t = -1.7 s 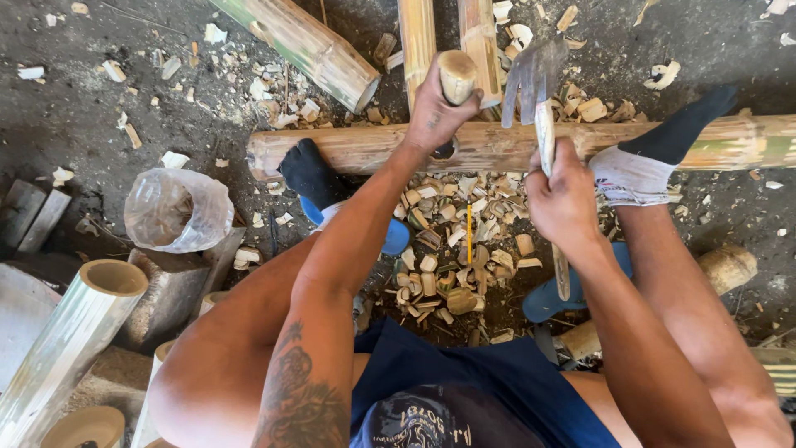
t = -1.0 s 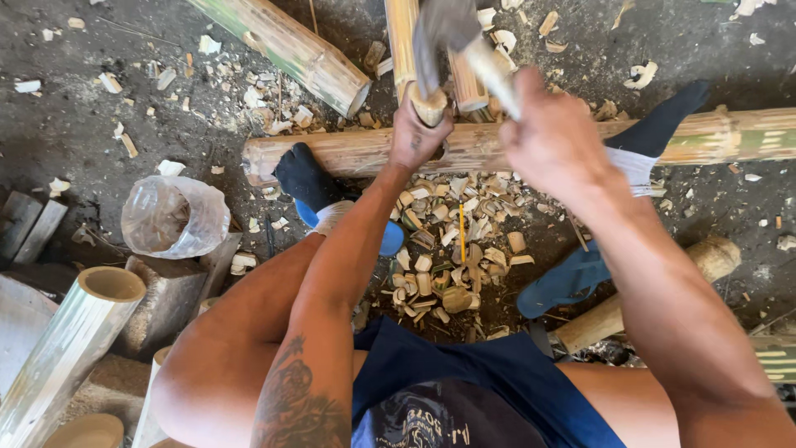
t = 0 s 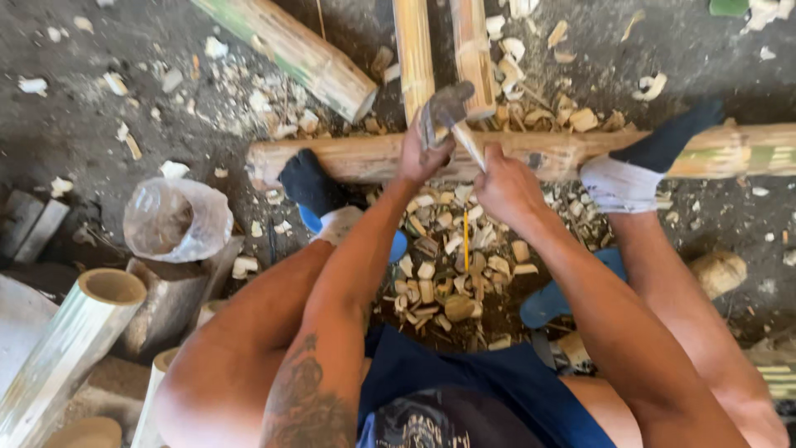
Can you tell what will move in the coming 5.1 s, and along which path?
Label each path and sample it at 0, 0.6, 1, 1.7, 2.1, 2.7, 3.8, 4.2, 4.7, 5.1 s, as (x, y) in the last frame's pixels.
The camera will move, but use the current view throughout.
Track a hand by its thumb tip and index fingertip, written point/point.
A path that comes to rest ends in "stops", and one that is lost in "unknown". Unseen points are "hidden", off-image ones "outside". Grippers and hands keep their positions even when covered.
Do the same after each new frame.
claw hammer with wooden handle: (468, 142) (541, 126) (540, 120) (504, 16) (492, 81) (473, 114) (547, 115) (535, 93) (569, 98) (565, 76)
chisel with wooden handle: (435, 134) (440, 91) (440, 100) (443, 107) (451, 111) (444, 120) (438, 113) (444, 124) (450, 135) (455, 147)
left hand: (456, 136)/(438, 100) (457, 68)/(419, 45) (461, 72)/(442, 60) (465, 91)/(444, 68) (473, 106)/(451, 80) (473, 109)/(460, 93) (460, 93)/(448, 77) (475, 118)/(461, 98) (476, 129)/(468, 116) (479, 141)/(460, 109)
right hand: (486, 181)/(494, 159) (544, 166)/(542, 157) (544, 156)/(542, 147) (531, 67)/(533, 47) (522, 125)/(529, 102) (505, 148)/(511, 119) (552, 154)/(551, 143) (540, 132)/(548, 115) (531, 132)/(539, 101) (548, 128)/(560, 105)

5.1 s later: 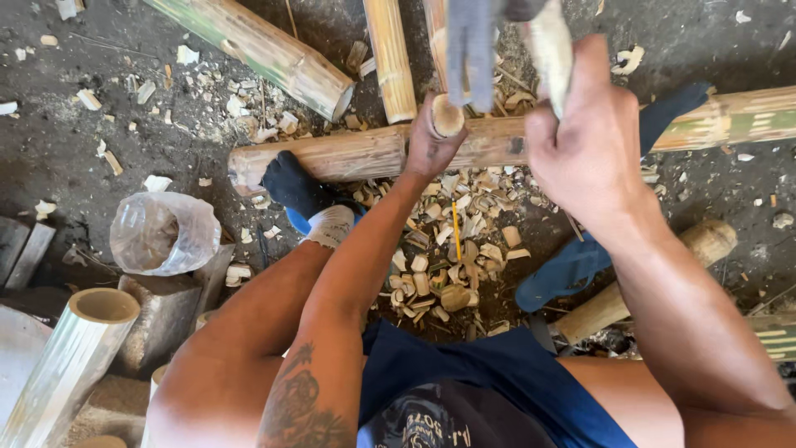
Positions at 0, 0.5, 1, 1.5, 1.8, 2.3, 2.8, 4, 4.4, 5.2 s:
claw hammer with wooden handle: (550, 50) (507, 136) (531, 123) (480, 117) (563, 52) (590, 52) (577, 84) (504, 135) (469, 89) (410, 79)
chisel with wooden handle: (442, 128) (436, 130) (431, 96) (437, 120) (440, 115) (439, 131) (441, 136) (392, 106) (385, 116) (398, 125)
left hand: (467, 121)/(444, 88) (450, 125)/(427, 92) (465, 82)/(453, 65) (465, 111)/(461, 83) (465, 116)/(459, 94) (463, 130)/(450, 94) (462, 141)/(456, 112) (418, 88)/(395, 71) (416, 99)/(397, 85) (429, 113)/(414, 103)
right hand: (534, 108)/(545, 82) (516, 170)/(523, 149) (533, 159)/(533, 145) (512, 150)/(520, 128) (548, 115)/(555, 89) (558, 120)/(565, 96) (543, 133)/(552, 107) (509, 168)/(508, 159) (485, 134)/(490, 117) (466, 127)/(466, 107)

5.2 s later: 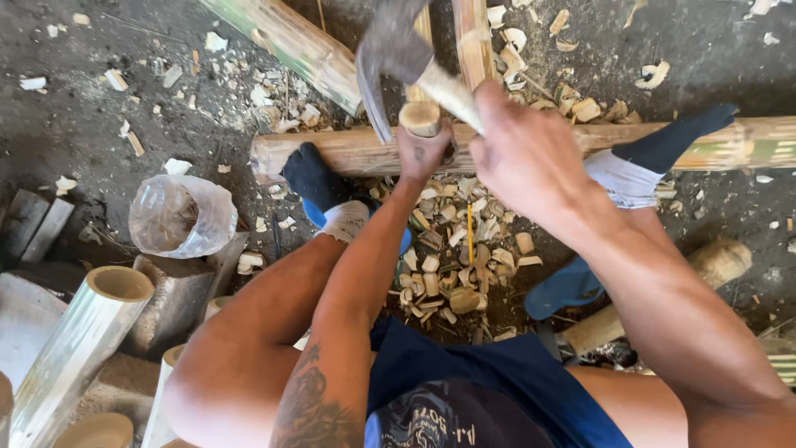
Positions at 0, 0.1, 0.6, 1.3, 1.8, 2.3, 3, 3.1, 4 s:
claw hammer with wooden handle: (445, 90) (467, 76) (551, 114) (541, 144) (550, 137) (547, 118) (503, 126) (517, 113) (566, 67)
chisel with wooden handle: (423, 133) (430, 135) (442, 153) (472, 108) (465, 103) (468, 115) (462, 127) (463, 125) (456, 134)
left hand: (454, 124)/(440, 113) (459, 127)/(442, 115) (471, 149)/(456, 131) (493, 110)/(488, 82) (490, 97)/(479, 70) (499, 121)/(489, 84) (495, 123)/(488, 93) (495, 121)/(489, 94) (483, 138)/(475, 112)
right hand: (497, 138)/(498, 119) (496, 129)/(500, 106) (523, 162)/(525, 146) (541, 184)/(541, 174) (552, 175)/(549, 165) (549, 163)/(554, 150) (531, 156)/(540, 140) (541, 155)/(549, 140) (558, 136)/(573, 106)

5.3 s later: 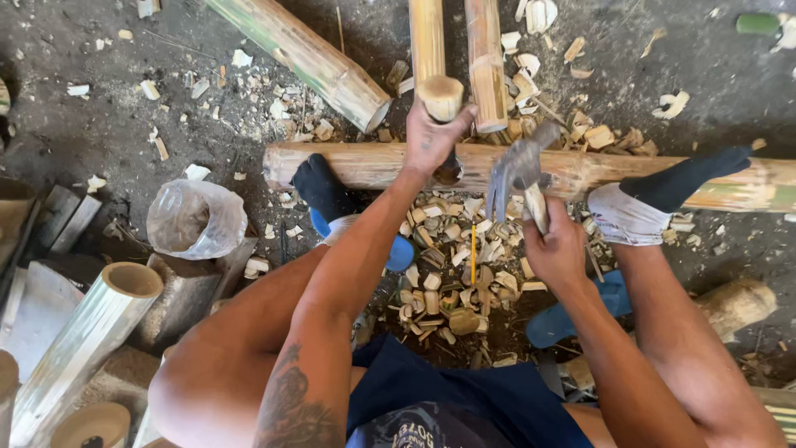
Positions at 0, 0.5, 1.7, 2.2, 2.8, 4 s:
claw hammer with wooden handle: (534, 199) (559, 128) (475, 168) (519, 185) (544, 225) (513, 222)
chisel with wooden handle: (444, 127) (451, 140) (443, 166) (446, 176) (469, 207) (457, 197)
left hand: (468, 112)/(450, 90) (477, 135)/(467, 115) (465, 164)/(457, 143) (474, 181)/(464, 170) (479, 228)/(500, 198) (468, 226)/(485, 191)
right hand: (527, 214)/(535, 200) (539, 150)/(553, 134) (498, 192)/(506, 167) (518, 211)/(525, 194) (530, 238)/(546, 234) (520, 241)/(522, 227)

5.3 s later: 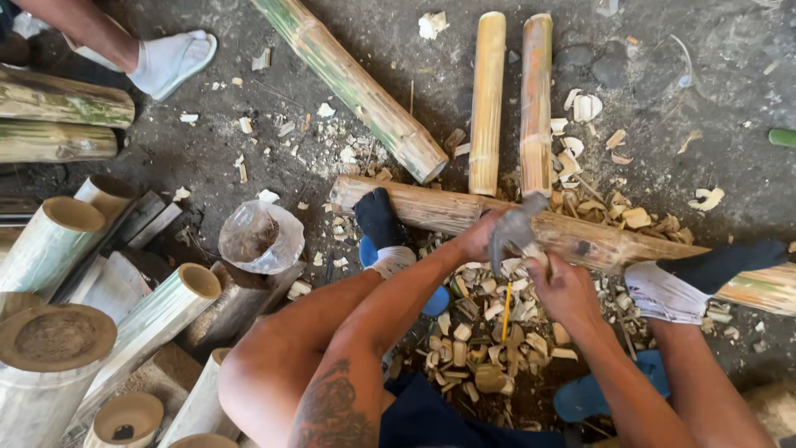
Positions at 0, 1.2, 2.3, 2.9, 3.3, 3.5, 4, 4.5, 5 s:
claw hammer with wooden handle: (530, 249) (573, 278) (604, 286) (577, 299) (528, 340) (523, 324) (515, 394) (527, 318) (535, 294)
chisel with wooden handle: (495, 236) (511, 254) (512, 135) (490, 264) (496, 265) (498, 264) (498, 268) (494, 262) (495, 248)
left hand: (522, 260)/(533, 229) (536, 282)/(555, 259) (545, 132)/(524, 100) (483, 281)/(506, 288) (484, 290)/(515, 290) (484, 289)/(516, 288) (489, 286)/(515, 281) (493, 275)/(524, 264) (487, 263)/(512, 259)
right hand: (539, 262)/(548, 266) (570, 287)/(574, 293) (604, 298)/(596, 320) (570, 309)/(581, 321) (515, 347)/(546, 342) (508, 343)/(541, 343) (504, 359)/(529, 349) (516, 327)/(538, 324) (526, 300)/(548, 311)

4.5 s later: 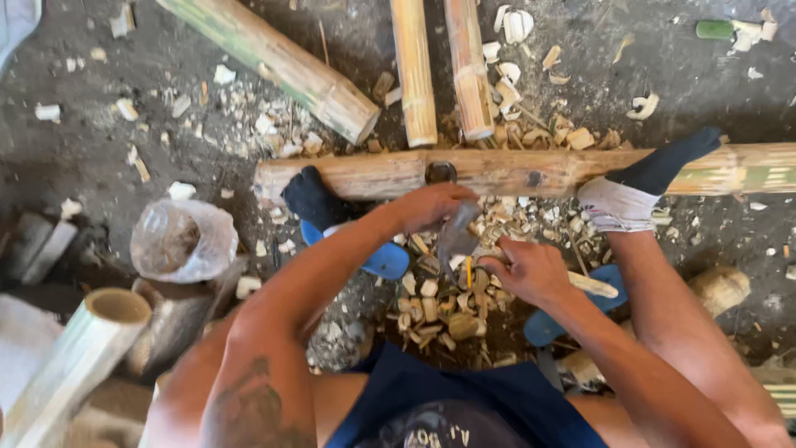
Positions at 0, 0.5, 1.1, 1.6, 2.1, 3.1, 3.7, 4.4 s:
claw hammer with wooden handle: (491, 255) (495, 229) (513, 261) (523, 281) (497, 229) (516, 233) (502, 260) (484, 255)
chisel with wooden handle: (448, 205) (446, 189) (467, 198) (468, 196) (452, 187) (451, 152) (437, 201) (432, 194)
left hand: (449, 219)/(478, 201) (441, 207)/(465, 198) (467, 231)/(496, 221) (464, 218)/(498, 206) (457, 216)/(482, 189) (460, 171)/(463, 129) (438, 221)/(461, 217) (440, 209)/(459, 203)
right hand: (482, 267)/(503, 258) (487, 238)/(510, 243) (506, 274)/(526, 267) (500, 269)/(519, 256) (493, 241)/(505, 230) (508, 243)/(518, 228) (491, 271)/(514, 264) (474, 271)/(506, 263)

